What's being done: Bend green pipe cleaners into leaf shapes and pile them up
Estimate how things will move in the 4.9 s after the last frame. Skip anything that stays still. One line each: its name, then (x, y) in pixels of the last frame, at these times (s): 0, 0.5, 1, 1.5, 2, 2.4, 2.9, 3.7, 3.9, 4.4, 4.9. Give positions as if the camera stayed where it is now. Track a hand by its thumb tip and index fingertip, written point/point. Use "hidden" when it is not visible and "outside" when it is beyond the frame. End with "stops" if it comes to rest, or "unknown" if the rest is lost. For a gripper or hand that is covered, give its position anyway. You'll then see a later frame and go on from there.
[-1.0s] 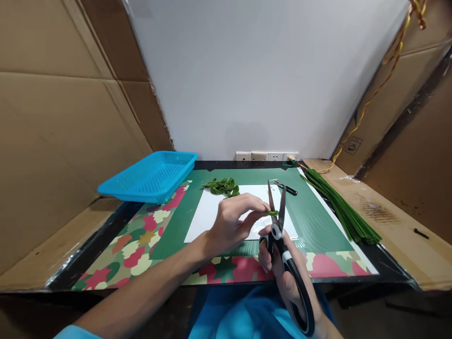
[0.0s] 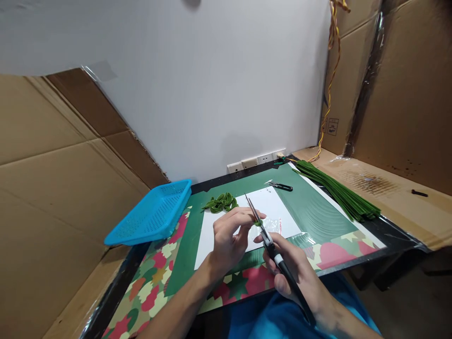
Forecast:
right hand: (273, 280)/(258, 240) (272, 277)/(256, 242) (274, 280)/(256, 246) (273, 278)/(255, 248) (271, 277)/(256, 246) (271, 277)/(256, 245) (270, 281)/(255, 246) (272, 288)/(256, 248) (270, 289)/(257, 246) (270, 291)/(258, 251) (271, 290)/(258, 251)

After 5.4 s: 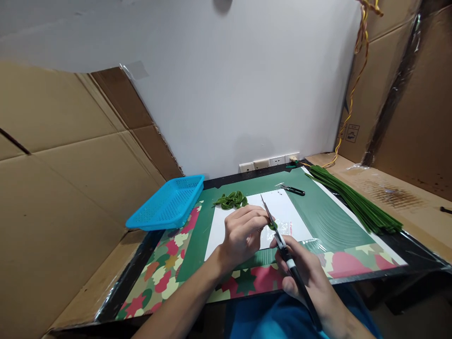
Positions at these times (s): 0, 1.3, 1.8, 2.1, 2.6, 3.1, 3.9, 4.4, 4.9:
black and white scissors: (281, 245) (295, 239) (306, 215) (304, 221) (307, 219) stops
green pipe cleaner piece: (272, 225) (271, 214) (261, 205) (256, 204) (258, 205) (253, 205) (248, 204) (250, 203) (253, 204)
green pipe cleaner piece: hidden (272, 219) (268, 202) (263, 202) stops
left hand: (266, 223)/(274, 225) (265, 217)/(272, 216) (265, 208)/(266, 207) (263, 207)/(263, 204) (262, 208)/(262, 204) (261, 207)/(260, 202) (259, 205)/(257, 202) (260, 204)/(261, 198) (260, 205)/(262, 200)
right hand: (283, 278)/(271, 243) (289, 267)/(284, 233) (320, 232)/(310, 211) (318, 234)/(309, 217) (321, 234)/(312, 215) stops

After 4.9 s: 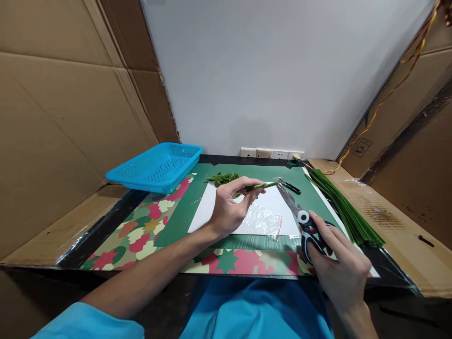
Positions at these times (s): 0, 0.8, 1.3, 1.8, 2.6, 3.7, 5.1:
black and white scissors: (303, 218) (301, 220) (297, 224) (300, 232) (309, 216) (295, 218) (303, 221)
green pipe cleaner piece: (254, 187) (260, 190) (259, 191) (260, 193) (251, 188) (252, 189) (260, 195)
green pipe cleaner piece: (266, 186) (252, 196) (251, 196) (251, 197) (246, 192) (263, 193) (265, 202)
left hand: (262, 191)/(265, 186) (269, 196)/(270, 191) (271, 195)/(268, 194) (271, 199)/(269, 197) (267, 188)/(264, 193) (267, 188)/(262, 195) (271, 193)/(263, 200)
right hand: (312, 234)/(310, 214) (312, 237)/(309, 216) (304, 243)/(299, 220) (297, 255)/(296, 227) (307, 236)/(311, 214) (300, 238)/(300, 219) (313, 237)/(306, 217)

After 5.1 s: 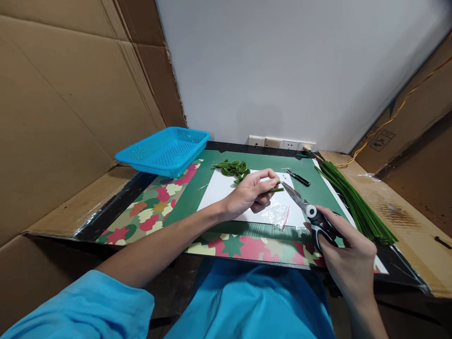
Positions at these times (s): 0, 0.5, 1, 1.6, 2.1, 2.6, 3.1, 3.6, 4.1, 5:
black and white scissors: (311, 212) (309, 212) (308, 211) (307, 211) (306, 218) (306, 220) (305, 205) (282, 193) (277, 188) (283, 191)
green pipe cleaner piece: (270, 182) (271, 182) (272, 182) (271, 183) (277, 185) (278, 188) (270, 182) (265, 176) (255, 173) (268, 179)
green pipe cleaner piece: (275, 190) (275, 192) (275, 191) (275, 191) (275, 196) (273, 197) (272, 192) (267, 185) (261, 181) (267, 186)
left hand: (281, 181)/(272, 188) (281, 181)/(272, 187) (281, 181)/(272, 187) (282, 181)/(273, 185) (283, 184)/(275, 186) (281, 186)/(276, 189) (281, 183)/(279, 190) (275, 175)/(271, 178) (268, 173)/(263, 177) (274, 177)/(266, 181)
right hand: (321, 229)/(315, 208) (321, 228)/(316, 207) (321, 227)/(315, 206) (316, 230)/(311, 208) (306, 242)/(305, 216) (305, 243)/(305, 217) (315, 222)/(310, 204) (299, 201)/(289, 185) (293, 196)/(284, 188) (273, 181)/(269, 182)

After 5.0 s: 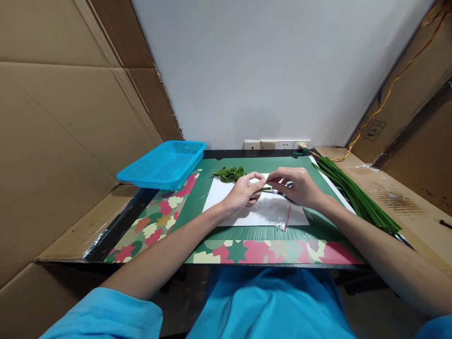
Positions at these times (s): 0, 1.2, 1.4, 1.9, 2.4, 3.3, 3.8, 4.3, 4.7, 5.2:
green pipe cleaner piece: (264, 182) (269, 190) (267, 186) (263, 179) (257, 176) (265, 182) (267, 182) (271, 177) (266, 171) (275, 169)
green pipe cleaner piece: (264, 189) (264, 200) (263, 194) (259, 184) (258, 191) (263, 205) stops
left hand: (270, 180)/(263, 183) (274, 192)/(268, 194) (272, 185)/(266, 188) (267, 175)/(262, 180) (263, 172)/(259, 178) (271, 182)/(267, 189) (271, 180)/(267, 181) (269, 179)/(265, 184) (267, 174)/(265, 184) (272, 179)/(273, 191)
right hand: (270, 183)/(267, 184) (273, 194)/(275, 195) (270, 187)/(270, 186) (265, 185)/(266, 186) (269, 191)/(269, 194) (268, 183)/(265, 185) (269, 184)/(268, 186) (270, 181)/(270, 180) (273, 167)/(270, 170) (270, 171)/(265, 169)

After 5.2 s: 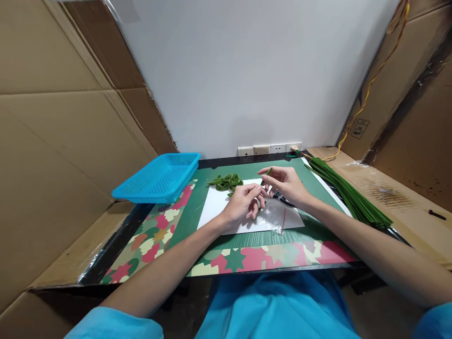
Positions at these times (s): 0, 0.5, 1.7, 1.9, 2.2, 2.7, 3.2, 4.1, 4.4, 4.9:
green pipe cleaner piece: (267, 175) (264, 179) (259, 183) (260, 184) (258, 188) (257, 181) stops
left hand: (264, 185)/(267, 197) (262, 190)/(262, 201) (258, 183)/(257, 188) (256, 182)/(256, 187) (258, 183)/(256, 187) (259, 181)/(256, 185) (259, 183)/(254, 191) stops
right hand: (262, 178)/(258, 176) (258, 182)/(253, 180) (260, 183)/(255, 188) (261, 181)/(260, 181) (260, 185)/(262, 184) (260, 186)/(263, 186) (260, 185)/(261, 186) (261, 185)/(263, 185) (259, 185)/(261, 185) (259, 187)/(259, 187)

